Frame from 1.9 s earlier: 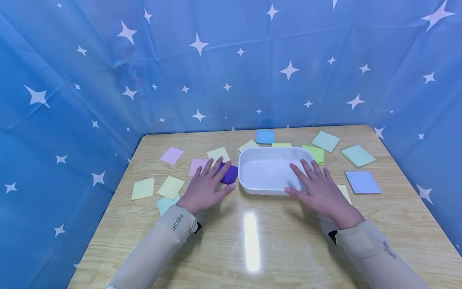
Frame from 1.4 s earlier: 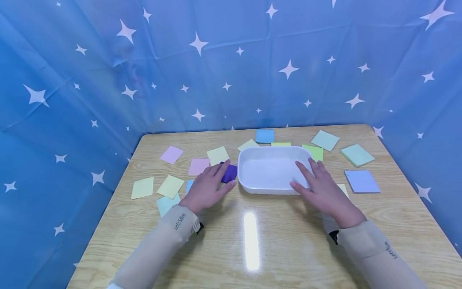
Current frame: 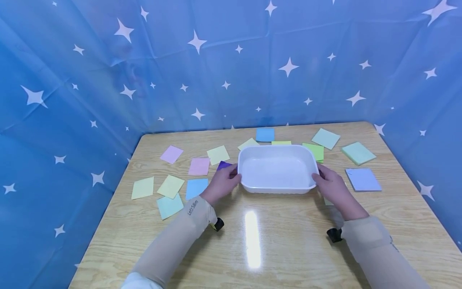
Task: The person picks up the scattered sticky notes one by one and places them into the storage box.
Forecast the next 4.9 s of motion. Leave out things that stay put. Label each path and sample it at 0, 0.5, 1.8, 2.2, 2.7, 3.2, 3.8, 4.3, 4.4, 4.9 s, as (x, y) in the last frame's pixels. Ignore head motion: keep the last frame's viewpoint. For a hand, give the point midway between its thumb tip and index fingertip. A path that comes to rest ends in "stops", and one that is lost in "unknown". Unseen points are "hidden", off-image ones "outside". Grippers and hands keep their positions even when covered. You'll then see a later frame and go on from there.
white plastic storage box: (278, 169) (278, 169) (270, 182) (267, 187) (263, 193) stops
left hand: (247, 169) (247, 170) (238, 185) (234, 191) (229, 197) (230, 197) unknown
right hand: (319, 167) (319, 167) (311, 180) (310, 186) (306, 192) (306, 191) (324, 185) (334, 185) stops

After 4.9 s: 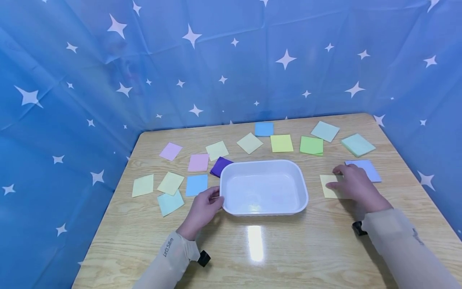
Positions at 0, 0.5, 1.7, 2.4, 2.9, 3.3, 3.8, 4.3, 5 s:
pale yellow sticky note pad: (335, 187) (333, 192) (321, 171) (270, 176) (249, 184) (245, 192) stops
right hand: (337, 178) (339, 186) (333, 164) (282, 166) (263, 177) (258, 185) stops

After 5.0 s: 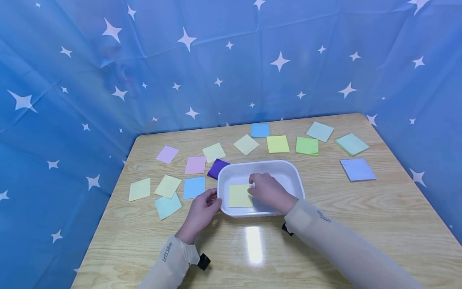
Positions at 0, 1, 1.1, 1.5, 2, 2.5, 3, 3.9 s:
right hand: (256, 188) (275, 177) (278, 175) (286, 173) (300, 170) (317, 168) (341, 165) (365, 165)

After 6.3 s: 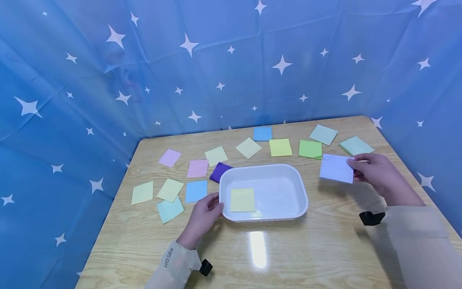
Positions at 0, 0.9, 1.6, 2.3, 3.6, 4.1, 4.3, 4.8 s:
lavender-blue sticky note pad: (337, 169) (293, 176) (260, 186) (246, 192) (242, 199) stops
right hand: (355, 160) (307, 167) (272, 177) (259, 183) (258, 190) (261, 187) (262, 185) (270, 177)

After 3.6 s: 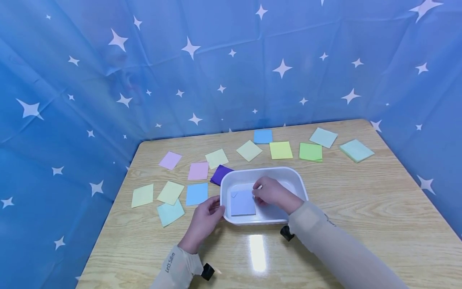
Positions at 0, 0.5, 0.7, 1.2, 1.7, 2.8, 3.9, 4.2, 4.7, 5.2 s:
right hand: (259, 193) (262, 190) (263, 188) (271, 180) (282, 171) (318, 156) (322, 158) (322, 159) (325, 158) (327, 155)

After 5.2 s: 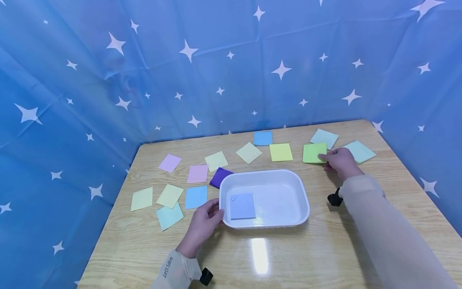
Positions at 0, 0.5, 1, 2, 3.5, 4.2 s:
bright green sticky note pad: (315, 153) (317, 156) (316, 153) (292, 164) (251, 194) (242, 200)
right hand: (328, 157) (332, 156) (331, 155) (306, 166) (263, 194) (254, 200)

